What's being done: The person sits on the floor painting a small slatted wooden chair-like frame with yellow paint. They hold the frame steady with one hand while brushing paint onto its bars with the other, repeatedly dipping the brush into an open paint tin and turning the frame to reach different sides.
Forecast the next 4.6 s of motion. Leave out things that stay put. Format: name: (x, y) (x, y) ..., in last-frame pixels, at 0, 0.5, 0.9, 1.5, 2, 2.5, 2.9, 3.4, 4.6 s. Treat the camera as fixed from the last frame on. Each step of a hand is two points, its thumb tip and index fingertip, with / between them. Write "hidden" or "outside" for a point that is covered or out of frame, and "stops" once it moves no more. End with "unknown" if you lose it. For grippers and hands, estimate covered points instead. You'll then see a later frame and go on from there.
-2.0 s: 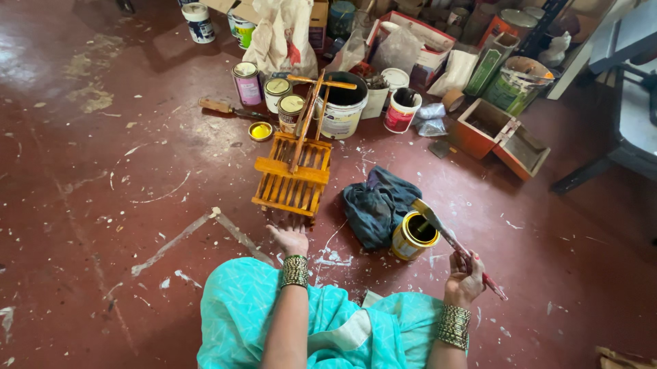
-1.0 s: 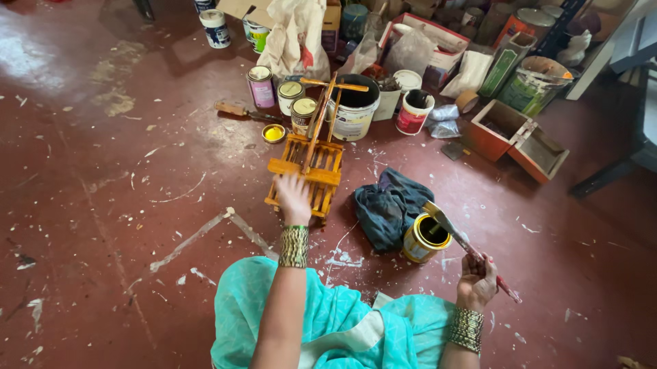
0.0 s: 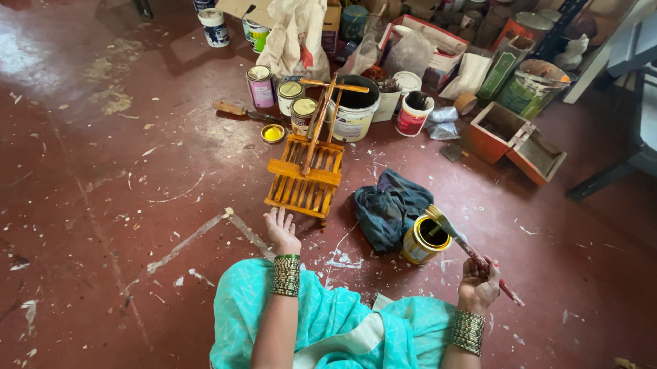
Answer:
red-handled paintbrush: (474, 255) (475, 255) (475, 256) (474, 256) (470, 254) (471, 256) (471, 255) (472, 256) (424, 189)
left hand: (261, 212)/(273, 203) (263, 212)/(273, 203) (264, 211)/(274, 201) (271, 204)/(246, 204) (328, 179)/(316, 151) (249, 196)/(269, 187) (243, 197)/(258, 193) (246, 198)/(260, 191) (269, 187)/(265, 178)
right hand: (500, 258)/(491, 254) (500, 257)/(490, 254) (501, 257)/(491, 254) (499, 258)/(490, 253) (496, 258)/(488, 253) (497, 258)/(488, 254) (496, 260)/(487, 255) (497, 260)/(488, 256) (437, 198)/(434, 191)

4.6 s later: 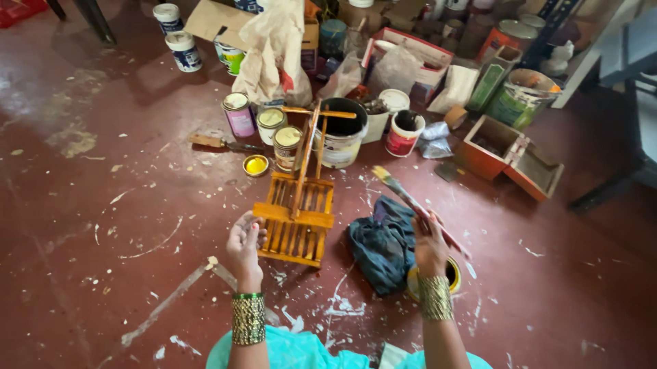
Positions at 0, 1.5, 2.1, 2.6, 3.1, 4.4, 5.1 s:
red-handled paintbrush: (420, 210) (340, 136) (338, 142) (333, 186) (360, 203) (398, 213) (350, 209)
left hand: (255, 224)/(250, 213) (259, 239)/(255, 226) (257, 238)/(253, 226) (255, 235)/(249, 223) (259, 230)/(253, 218) stops
right hand: (435, 219)/(431, 212) (330, 133)/(335, 133) (327, 144)/(330, 146) (327, 183)/(327, 178) (361, 200)/(362, 196) (394, 213)/(394, 209) (346, 215)/(343, 205)

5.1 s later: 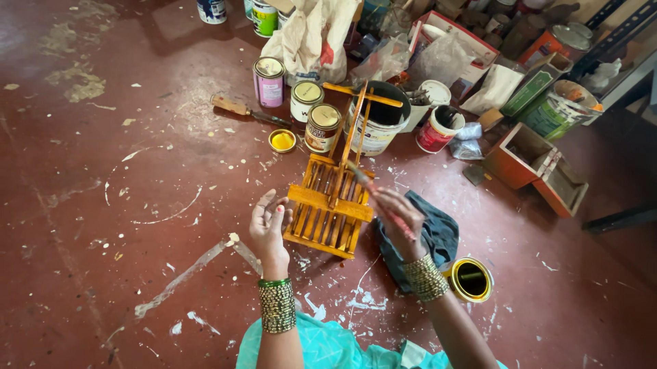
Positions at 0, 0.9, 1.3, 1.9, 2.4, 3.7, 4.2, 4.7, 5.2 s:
red-handled paintbrush: (380, 200) (386, 205) (390, 247) (371, 255) (497, 275) (509, 289) (508, 303) (527, 311) (478, 309)
right hand: (374, 206)/(374, 196) (380, 209)/(381, 196) (389, 255)/(389, 246) (366, 265)/(365, 253) (490, 271)/(494, 265) (514, 288)/(516, 284) (519, 306)/(518, 303) (533, 315)/(535, 310) (471, 315)/(475, 306)

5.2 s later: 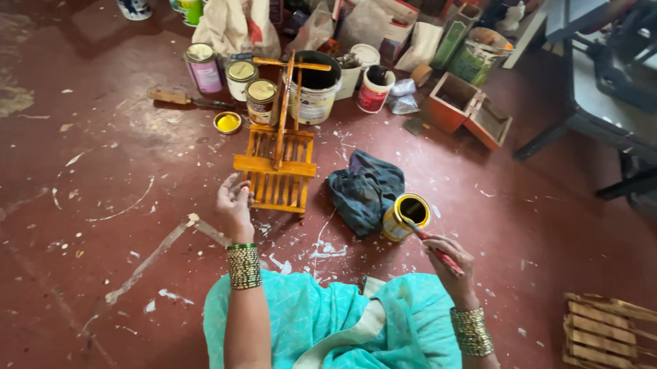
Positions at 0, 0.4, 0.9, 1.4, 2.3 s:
red-handled paintbrush: (431, 244) (424, 221) (316, 211) (328, 195) (309, 194)
right hand: (426, 250)/(428, 241) (421, 226)/(425, 215) (315, 216)/(311, 209) (322, 198)/(320, 189) (301, 196)/(300, 189)

